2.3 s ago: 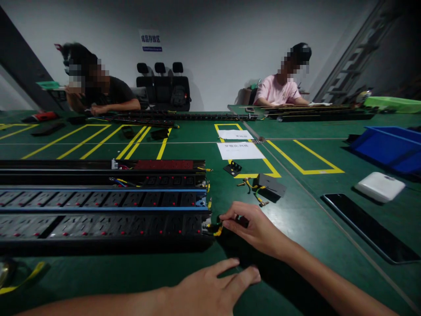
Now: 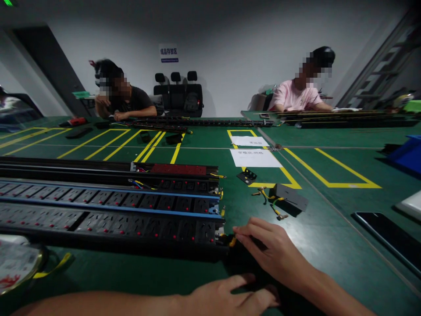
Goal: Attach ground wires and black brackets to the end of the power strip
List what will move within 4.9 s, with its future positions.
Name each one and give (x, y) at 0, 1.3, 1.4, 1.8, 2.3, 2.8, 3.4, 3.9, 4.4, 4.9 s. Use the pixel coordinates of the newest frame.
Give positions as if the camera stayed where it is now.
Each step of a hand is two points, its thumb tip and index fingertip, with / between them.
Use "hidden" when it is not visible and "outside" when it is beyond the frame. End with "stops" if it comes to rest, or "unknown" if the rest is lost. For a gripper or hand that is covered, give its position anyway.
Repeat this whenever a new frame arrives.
right hand: (240, 232)/(234, 237) (241, 231)/(235, 237) (241, 231)/(234, 237) (241, 231)/(234, 237) (241, 231)/(236, 239) (244, 224)/(240, 230) (242, 232)/(236, 234) (240, 232)/(235, 235) (241, 228)/(237, 235) (246, 236)/(242, 242)

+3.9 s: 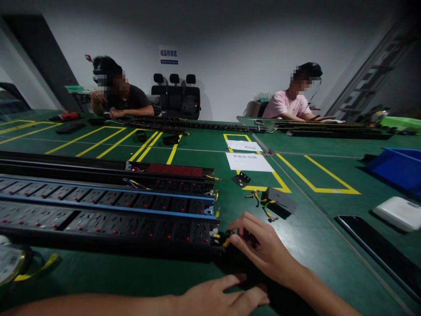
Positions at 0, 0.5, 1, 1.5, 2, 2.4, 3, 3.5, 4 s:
right hand: (234, 232)/(229, 235) (235, 228)/(231, 236) (240, 236)/(236, 242) (235, 249)/(227, 250) (234, 248)/(228, 253) (239, 233)/(233, 242) (239, 230)/(234, 241) (231, 233)/(226, 240) (230, 235)/(227, 244)

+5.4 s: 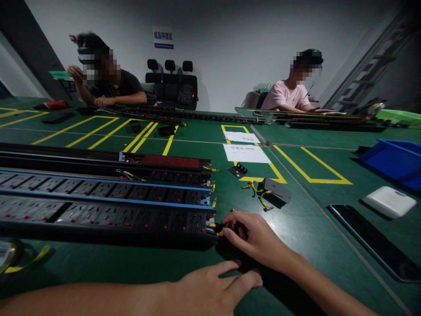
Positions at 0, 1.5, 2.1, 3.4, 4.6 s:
left hand: outside/(254, 293) outside outside outside outside
right hand: (226, 230)/(223, 229) (229, 221)/(223, 223) (229, 222)/(226, 227) (228, 223)/(225, 224) (231, 226)/(230, 233)

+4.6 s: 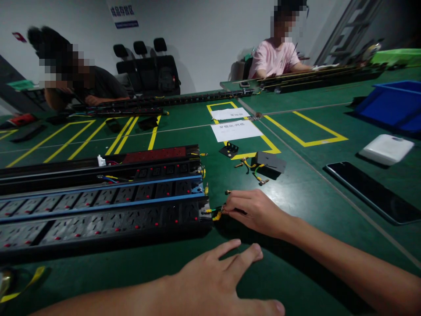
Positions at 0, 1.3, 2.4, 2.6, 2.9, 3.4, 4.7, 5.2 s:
left hand: outside/(285, 304) outside/(285, 306) outside/(284, 306) outside/(284, 307) outside/(284, 308) outside/(286, 305) (255, 304)/(266, 271) (255, 315)/(288, 303)

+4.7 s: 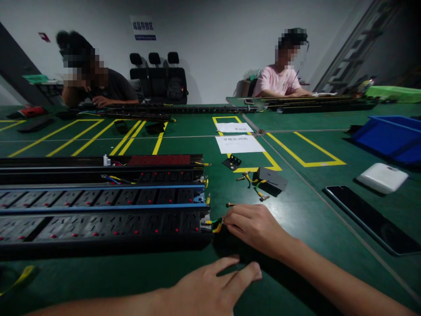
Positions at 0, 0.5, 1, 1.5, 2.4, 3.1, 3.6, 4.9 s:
left hand: outside/(264, 293) outside outside outside outside outside outside outside
right hand: (227, 219)/(227, 227) (228, 221)/(231, 231) (226, 217)/(223, 219) (223, 215)/(225, 219) (224, 218)/(223, 215) (226, 218)/(229, 226) (226, 217)/(228, 224) (224, 214)/(226, 220)

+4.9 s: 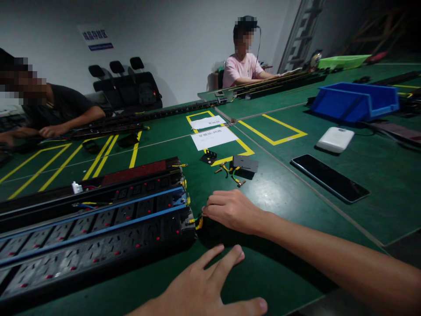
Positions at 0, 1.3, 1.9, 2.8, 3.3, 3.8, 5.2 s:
left hand: (235, 308)/(268, 301) (238, 307)/(271, 302) (238, 307)/(271, 301) (238, 306)/(271, 303) (245, 308)/(258, 276) (246, 310)/(268, 290) (238, 306)/(271, 300)

